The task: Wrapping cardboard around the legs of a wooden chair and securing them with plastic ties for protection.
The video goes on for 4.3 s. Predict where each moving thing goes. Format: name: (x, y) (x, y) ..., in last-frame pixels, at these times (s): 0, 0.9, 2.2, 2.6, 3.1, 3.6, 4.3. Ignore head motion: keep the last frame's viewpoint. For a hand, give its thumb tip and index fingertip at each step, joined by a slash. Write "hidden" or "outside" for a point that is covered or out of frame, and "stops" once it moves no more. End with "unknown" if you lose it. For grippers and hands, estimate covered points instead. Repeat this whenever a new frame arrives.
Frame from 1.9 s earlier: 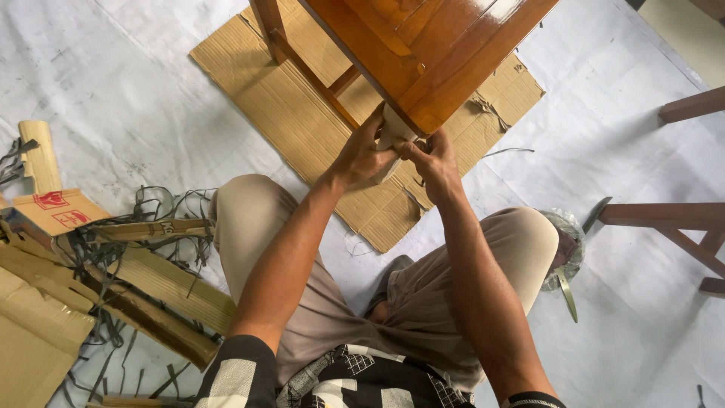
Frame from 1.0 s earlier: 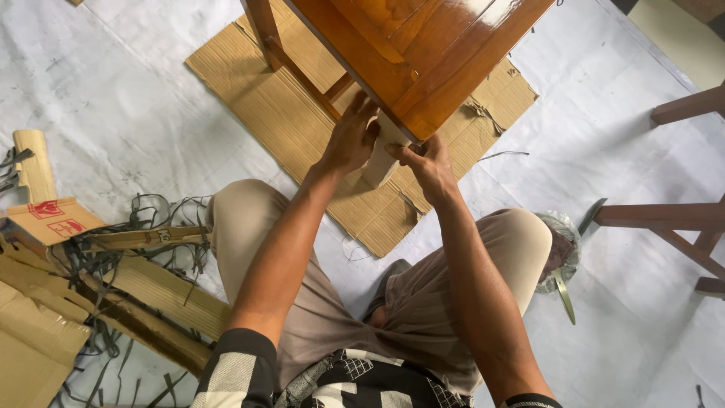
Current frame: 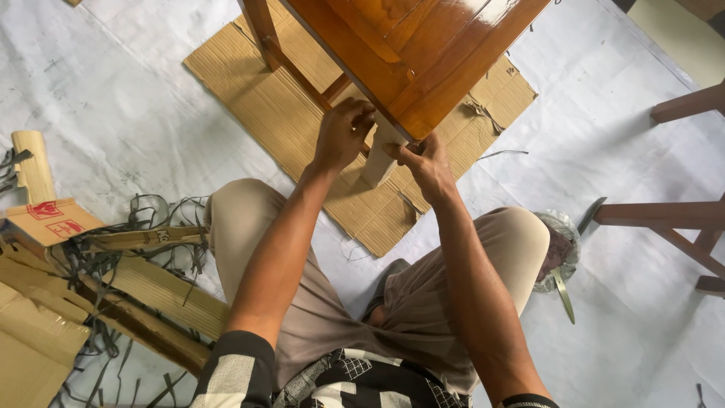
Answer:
black plastic tie: (415, 145) (405, 149) (396, 155) (393, 156) (395, 157) (391, 159) (390, 160)
left hand: (372, 116)/(374, 112) (385, 146)/(382, 148) (391, 157)/(392, 161) (394, 162)/(395, 165) (395, 165)/(396, 169) (392, 173)/(392, 173) (377, 151)/(383, 159)
right hand: (389, 147)/(399, 132) (400, 150)/(421, 121) (394, 172)/(395, 170) (399, 183)/(395, 178) (401, 177)/(406, 164) (402, 172)/(395, 162) (394, 169)/(395, 164)

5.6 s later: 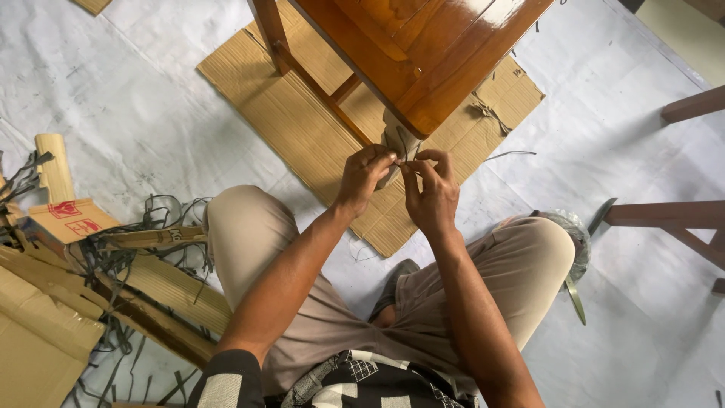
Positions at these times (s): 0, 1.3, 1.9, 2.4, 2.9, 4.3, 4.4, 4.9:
left hand: (391, 154)/(397, 157) (387, 164)/(383, 157) (387, 161)/(376, 168) (381, 149)/(372, 156) (382, 151)/(373, 157) (392, 166)/(399, 154) (393, 162)/(400, 155) (399, 161)/(394, 152)
right hand: (404, 166)/(409, 165) (412, 161)/(416, 158) (424, 148)/(429, 150) (425, 151)/(431, 154) (424, 158)/(429, 161) (425, 154)/(428, 156) (426, 154)/(429, 155) (423, 160)/(423, 150)

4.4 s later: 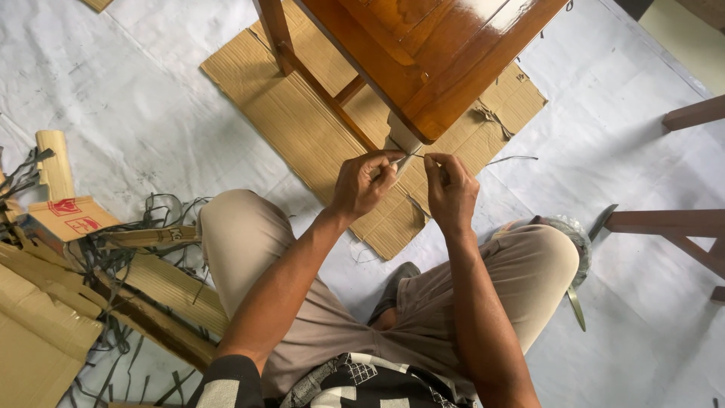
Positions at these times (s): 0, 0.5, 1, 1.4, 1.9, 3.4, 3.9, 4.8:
left hand: (396, 165)/(402, 158) (402, 164)/(397, 155) (405, 164)/(409, 152) (409, 162)/(411, 153) (408, 165)/(411, 158) (397, 168)/(395, 164) (390, 158)/(387, 157) (398, 164)/(389, 154)
right hand: (428, 158)/(431, 159) (425, 164)/(426, 154) (414, 180)/(414, 169) (410, 180)/(411, 174) (419, 169)/(420, 163) (407, 169)/(409, 166) (435, 161)/(441, 166) (450, 156)/(448, 160)

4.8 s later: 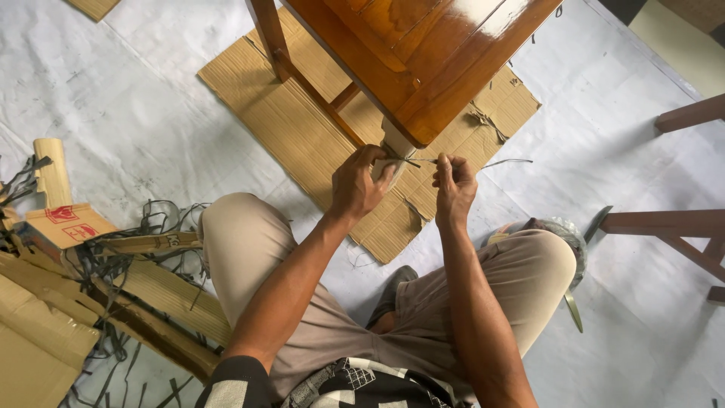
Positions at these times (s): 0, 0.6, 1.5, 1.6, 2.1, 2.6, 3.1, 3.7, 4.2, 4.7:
black plastic tie: (404, 160) (393, 157) (386, 153) stops
black plastic tie: hidden hidden hidden hidden hidden hidden hidden (243, 233) (243, 220) (287, 183)
left hand: (392, 166)/(382, 156) (406, 162)/(380, 134) (400, 170)/(380, 141) (398, 171)/(378, 142) (384, 187)/(373, 157) (342, 207)/(329, 188) (276, 232)/(257, 225) (230, 238)/(201, 231) (238, 209)/(239, 203) (292, 188)/(293, 183)
right hand: (444, 157)/(441, 161) (398, 174)/(399, 185) (406, 173)/(405, 175) (405, 173)/(407, 173) (403, 174)/(407, 170) (374, 187)/(379, 184) (303, 240)/(307, 234) (285, 251)/(288, 242) (286, 229)/(290, 225) (303, 196)/(300, 200)

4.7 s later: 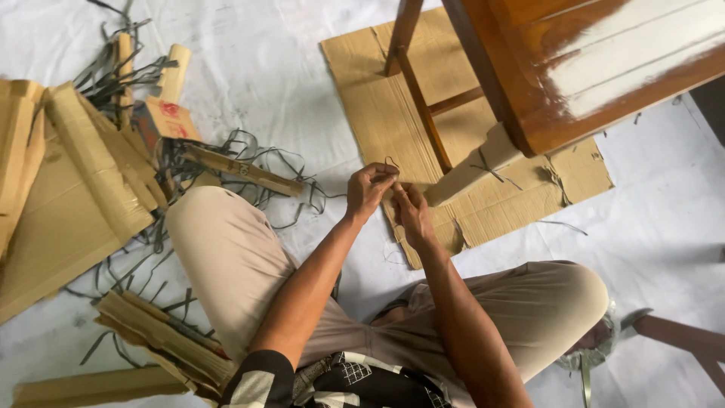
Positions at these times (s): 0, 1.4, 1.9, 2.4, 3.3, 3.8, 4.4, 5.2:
black plastic tie: (391, 169) (518, 190) (493, 198) (488, 200) (478, 196) (485, 201) (475, 205) (477, 200)
left hand: (394, 174)/(396, 171) (487, 197)/(484, 156) (484, 200)/(485, 156) (485, 208)/(491, 162) (475, 183)/(473, 179) (470, 195)/(468, 198) (471, 208)/(470, 210) (474, 210)/(472, 208)
right hand: (399, 185)/(392, 189) (521, 197)/(517, 199) (486, 207)/(493, 191) (478, 204)/(493, 187) (493, 203)/(526, 204) (500, 217)/(496, 211) (467, 214)/(467, 213) (480, 200)/(484, 199)

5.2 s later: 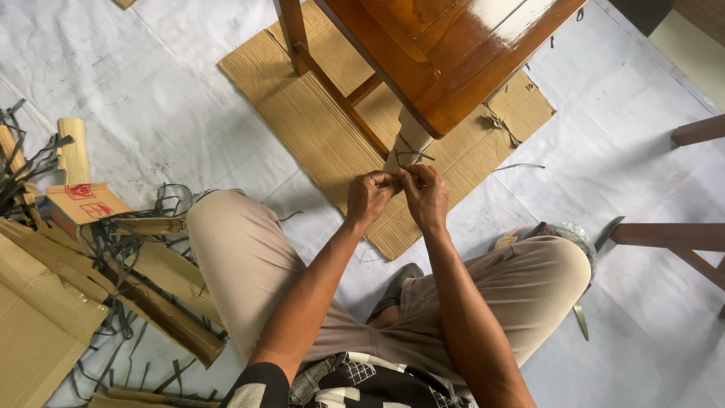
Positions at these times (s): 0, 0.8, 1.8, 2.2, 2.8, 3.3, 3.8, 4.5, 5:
left hand: (402, 182)/(401, 179) (395, 176)/(393, 174) (387, 168)/(397, 170) (390, 171)/(395, 171) (395, 178)/(400, 168) (393, 176)/(389, 172) (383, 165)/(382, 164) (391, 179)/(405, 169) (394, 176)/(394, 171)
right hand: (401, 170)/(406, 168) (405, 179)/(404, 173) (404, 176)/(410, 172) (403, 176)/(403, 170) (406, 177)/(405, 173) (414, 175)/(419, 173) (423, 169)/(429, 171) (421, 179)/(422, 176) (407, 176)/(406, 169)

